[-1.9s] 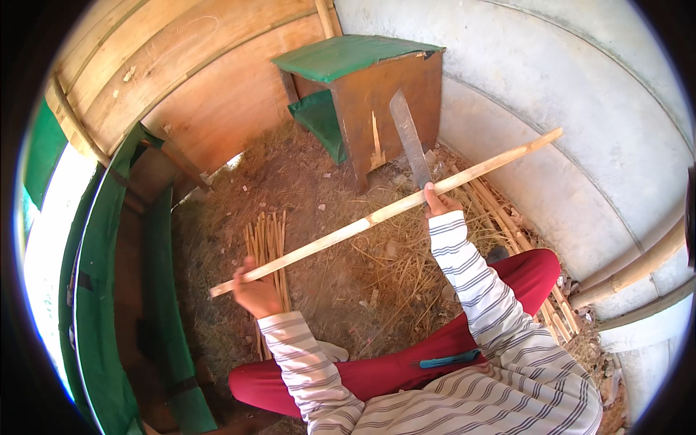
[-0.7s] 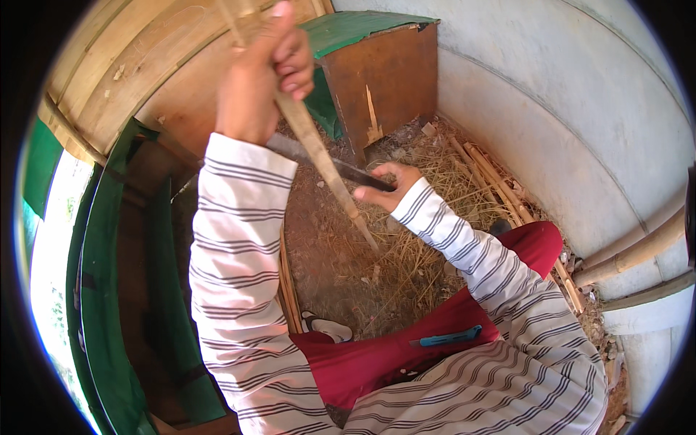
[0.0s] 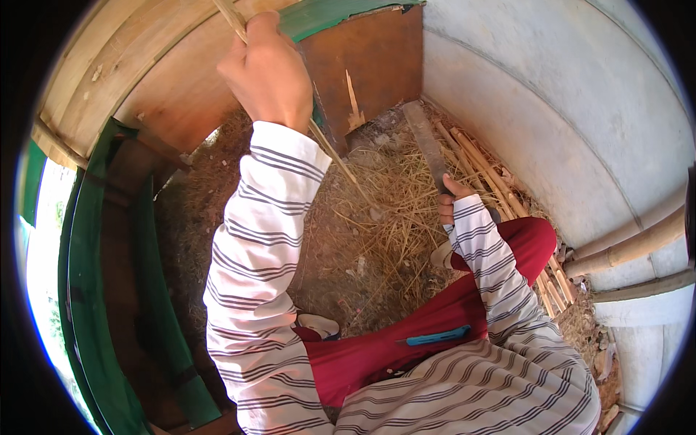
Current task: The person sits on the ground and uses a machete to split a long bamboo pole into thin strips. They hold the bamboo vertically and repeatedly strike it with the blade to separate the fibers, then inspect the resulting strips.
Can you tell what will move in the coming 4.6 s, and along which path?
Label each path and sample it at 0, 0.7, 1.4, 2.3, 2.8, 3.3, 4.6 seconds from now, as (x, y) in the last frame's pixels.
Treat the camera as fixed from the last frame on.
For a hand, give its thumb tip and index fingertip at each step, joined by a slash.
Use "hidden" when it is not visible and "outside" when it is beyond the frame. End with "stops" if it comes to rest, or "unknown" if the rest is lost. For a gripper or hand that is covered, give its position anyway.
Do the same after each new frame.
long bamboo strip: (323, 141) (343, 118) (354, 145) (352, 111) (350, 113) (351, 112) (342, 113)
machete: (427, 147) (383, 143) (346, 133) (349, 126) (344, 125) (351, 151) (365, 170)
left hand: (265, 17)/(282, 39) (305, 2)/(305, 26) (284, 4)/(295, 16) (305, 0)/(318, 18) (304, 1)/(310, 27) (308, 5)/(312, 33) (291, 9)/(299, 29)
right hand: (446, 172)/(450, 187) (412, 191)/(417, 199) (382, 186)/(391, 192) (387, 175)/(394, 183) (384, 173)/(393, 180) (385, 189)/(393, 193) (394, 208)/(402, 210)

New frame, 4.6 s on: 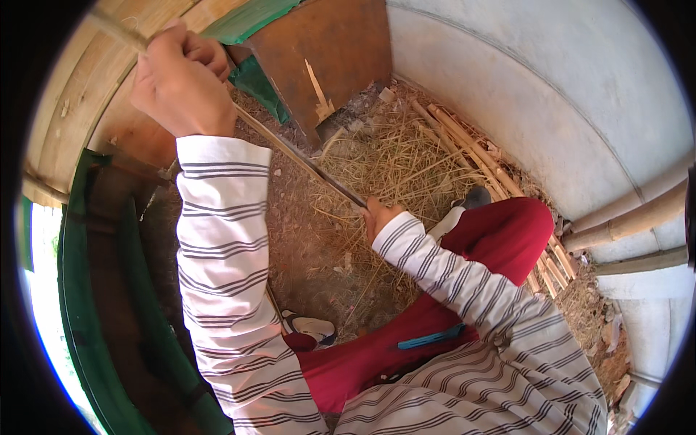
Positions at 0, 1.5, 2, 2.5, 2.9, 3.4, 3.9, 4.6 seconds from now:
long bamboo strip: (261, 129) (266, 131) (285, 166) (297, 167) (305, 171) (267, 131) (255, 136) (262, 128)
machete: (324, 174) (314, 147) (296, 146) (300, 132) (307, 126) (299, 141) (279, 141) (277, 122)
left hand: (175, 29)/(191, 47) (169, 41)/(192, 46) (177, 34)/(187, 43) (188, 12)/(203, 20) (180, 15)/(196, 30) (176, 30)/(198, 39) (161, 41)/(180, 39) (171, 23)/(187, 23)
right hand: (362, 211)/(372, 211) (357, 198)/(365, 201) (333, 183)/(346, 180) (342, 173)/(355, 174) (335, 159)/(349, 165) (345, 187)/(357, 184) (333, 184)/(348, 192) (316, 167)/(329, 172)

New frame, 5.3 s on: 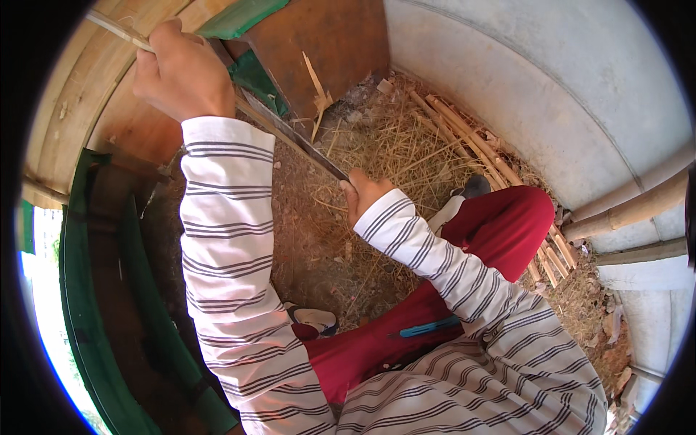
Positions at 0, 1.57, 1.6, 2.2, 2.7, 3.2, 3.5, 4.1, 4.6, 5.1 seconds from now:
long bamboo strip: (256, 116) (258, 116) (258, 117) (264, 123) (291, 169) (252, 113) (260, 112) (255, 118) (251, 122) (250, 139)
machete: (296, 137) (319, 164) (314, 149) (315, 139) (327, 179) (288, 134) (367, 196) (291, 142) (294, 153) (303, 163)
left hand: (170, 30)/(188, 37) (169, 26)/(184, 38) (171, 22)/(186, 35) (180, 19)/(197, 34) (164, 19)/(184, 25) (159, 28)/(173, 28) (193, 9)/(203, 21) (181, 13)/(192, 31) (163, 28)/(179, 51) (141, 71)/(147, 105)
right hand: (348, 186)/(358, 187) (354, 194)/(363, 196) (361, 190)/(370, 192) (361, 198)/(368, 198) (356, 210)/(365, 209) (334, 184)/(344, 184) (391, 221)/(398, 218) (343, 197)/(349, 197) (348, 212)/(353, 202) (345, 201)/(349, 198)

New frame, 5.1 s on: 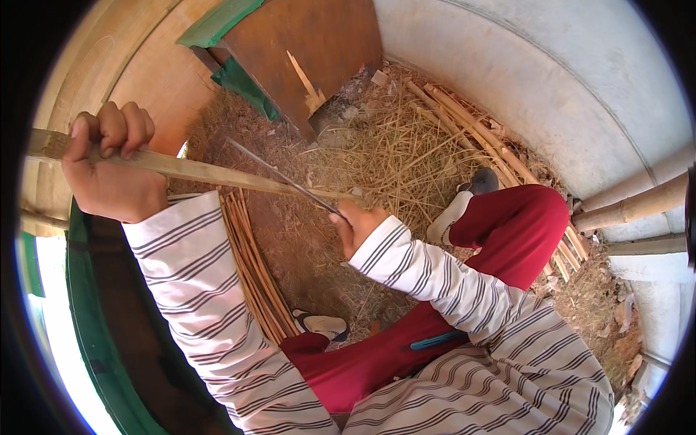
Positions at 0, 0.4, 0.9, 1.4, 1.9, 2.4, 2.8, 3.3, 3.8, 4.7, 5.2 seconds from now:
long bamboo strip: (217, 174) (196, 164) (197, 164) (175, 212) (154, 238) (161, 209) (158, 265) (210, 242) (284, 244) (279, 217) (251, 189)
machete: (288, 179) (350, 197) (379, 213) (372, 210) (364, 203) (365, 193) (385, 148) (569, 140) hidden hidden hidden
left hand: (82, 125)/(98, 158) (77, 105)/(92, 142) (84, 92)/(94, 126) (60, 186)/(79, 206) (55, 224)/(78, 243) (70, 176)/(86, 200) unknown
right hand: (338, 217)/(344, 212) (379, 223)/(385, 219) (395, 234)/(399, 229) (394, 230)/(400, 231) (392, 220)/(400, 221) (395, 216)/(401, 217) (416, 184)/(422, 187) (595, 193)/(583, 210) (541, 266)/(542, 277) (343, 259)/(330, 225) (325, 133)/(322, 130)

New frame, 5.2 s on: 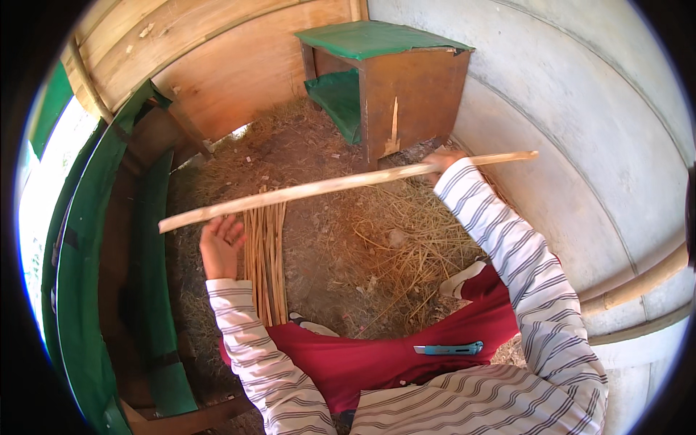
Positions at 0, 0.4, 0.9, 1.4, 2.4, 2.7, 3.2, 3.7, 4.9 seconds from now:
long bamboo strip: (353, 182) (393, 138) (378, 65) (425, 91) (455, 123) (453, 131) (451, 135) (441, 143) (435, 145)
left hand: (215, 221)/(223, 216) (222, 333)/(225, 329) (231, 363)/(234, 350) (258, 339)/(239, 335) (375, 277)/(355, 255) (384, 265)/(362, 240) (371, 261)/(363, 250) (367, 272)/(358, 263) (373, 279)/(368, 268)
right hand: (427, 170)/(426, 167) (489, 159)/(491, 152) (426, 152)/(426, 143) (408, 159)/(407, 152) (429, 155)/(425, 151) (424, 161)/(422, 157) (432, 161)/(424, 164) (427, 173)/(429, 178) (428, 177)/(424, 171)

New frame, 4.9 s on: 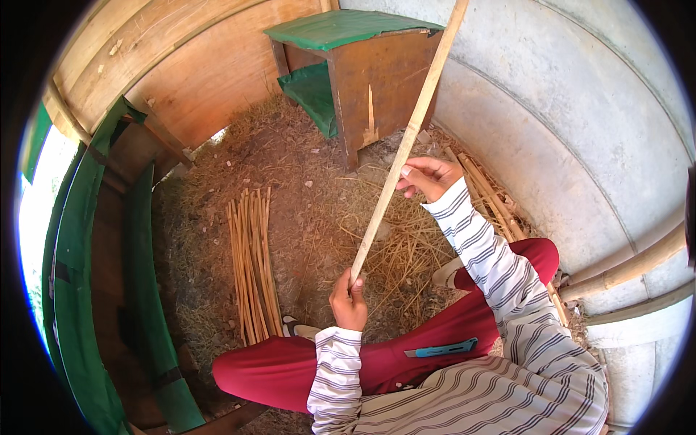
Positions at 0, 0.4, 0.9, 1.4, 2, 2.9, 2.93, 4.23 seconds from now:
long bamboo strip: (411, 133) (402, 118) (298, 149) (365, 196) (354, 241) (348, 255) (350, 254) (362, 269)
blue utility knife: (442, 349) (442, 349) (442, 349) (442, 349) (442, 349) (427, 212) (424, 206) (381, 244)
left hand: (358, 280)/(352, 269) (371, 277)/(360, 264) (294, 258)/(255, 227) (327, 286)/(299, 232) (334, 284)/(330, 290) (346, 280)/(351, 286) (347, 279)/(352, 286) (352, 286)/(363, 302)
right hand: (405, 170)/(400, 163) (389, 173)/(392, 166) (404, 164)/(404, 160) (407, 177)/(402, 173) (420, 302)/(433, 293) (434, 218)/(430, 223) (426, 213)/(420, 217) (382, 249)/(384, 242)

